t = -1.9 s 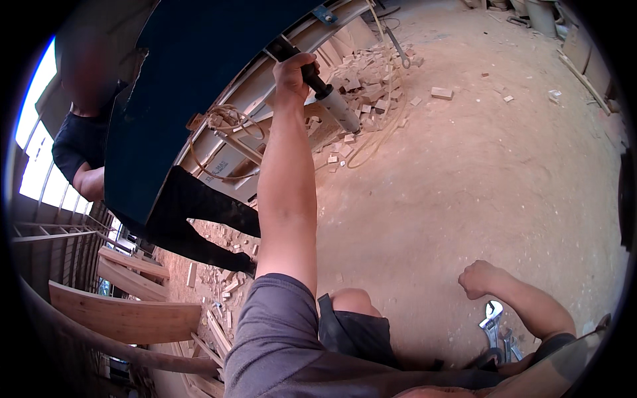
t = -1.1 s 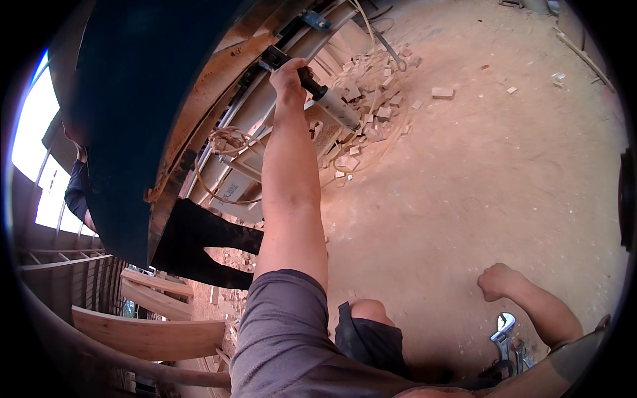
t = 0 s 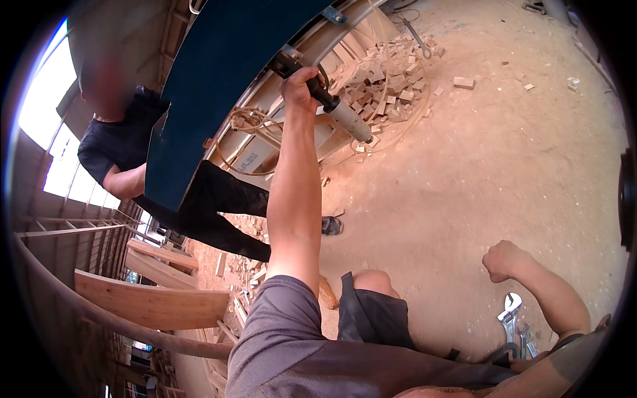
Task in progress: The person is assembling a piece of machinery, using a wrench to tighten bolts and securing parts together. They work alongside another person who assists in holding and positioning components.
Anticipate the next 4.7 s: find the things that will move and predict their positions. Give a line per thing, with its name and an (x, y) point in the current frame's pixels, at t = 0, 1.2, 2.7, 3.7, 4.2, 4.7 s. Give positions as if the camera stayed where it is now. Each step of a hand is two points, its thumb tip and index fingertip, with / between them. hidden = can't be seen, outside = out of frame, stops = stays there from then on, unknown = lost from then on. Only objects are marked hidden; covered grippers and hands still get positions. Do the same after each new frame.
right hand: (497, 272)/(497, 269) (489, 284)/(489, 281) (485, 286)/(484, 282) (482, 279)/(481, 276) (481, 278)/(481, 276) (500, 282)/(498, 279)

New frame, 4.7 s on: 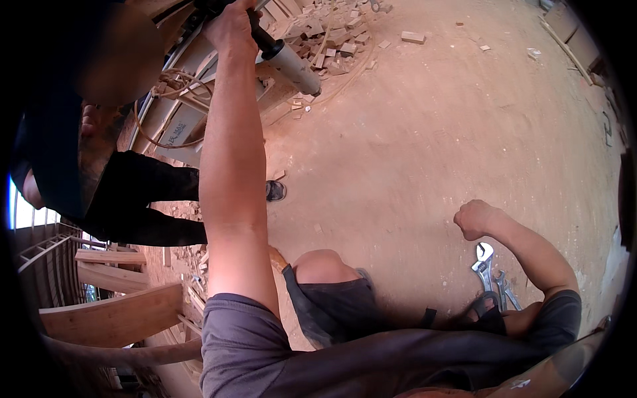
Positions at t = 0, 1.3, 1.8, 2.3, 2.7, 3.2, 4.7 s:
silver double open-end wrench: (502, 292) (502, 292) (502, 292) (503, 287) (464, 195) (366, 119) (361, 143)
left hand: outside/(249, 4) (272, 3)/(276, 3) unknown
right hand: (470, 230)/(467, 227) (485, 246)/(483, 240) (502, 276)/(505, 273) (498, 297)/(500, 297) (484, 210)/(484, 203) (368, 120)/(362, 125) (356, 153)/(357, 154)

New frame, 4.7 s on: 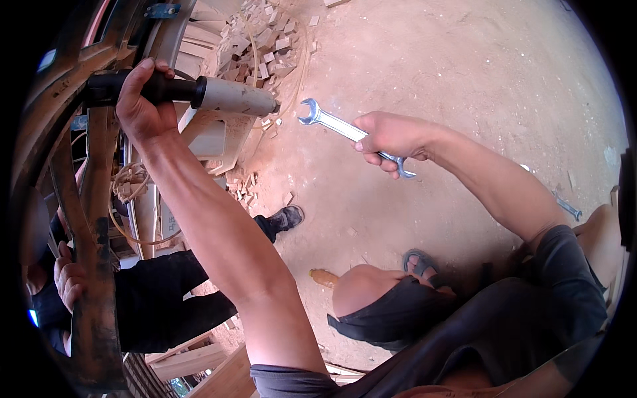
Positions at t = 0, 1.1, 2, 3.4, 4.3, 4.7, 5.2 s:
silver double open-end wrench: (356, 135) (261, 148) (325, 160) (333, 152) (261, 162) (273, 169) (271, 161)
left hand: (146, 64)/(150, 60) (147, 60)/(144, 60) (142, 67)/(141, 65) (137, 73)/(134, 68) stops
right hand: (355, 147)/(358, 148) (246, 156)/(252, 151) (321, 177)/(320, 174) (331, 171)/(326, 167) (251, 177)/(252, 171) (262, 183)/(264, 179) (263, 177)/(265, 171)

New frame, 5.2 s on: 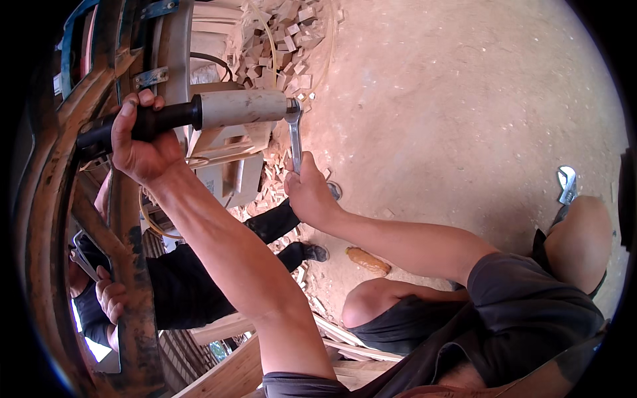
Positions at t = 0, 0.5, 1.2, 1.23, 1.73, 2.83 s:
silver double open-end wrench: (297, 157) (308, 161) (324, 162) (320, 163) (297, 157) (296, 166)
right hand: (290, 175)/(292, 167) (303, 173)/(301, 168) (327, 180)/(323, 174) (321, 181)/(318, 175) (291, 175)/(291, 170) (287, 186)/(290, 180)

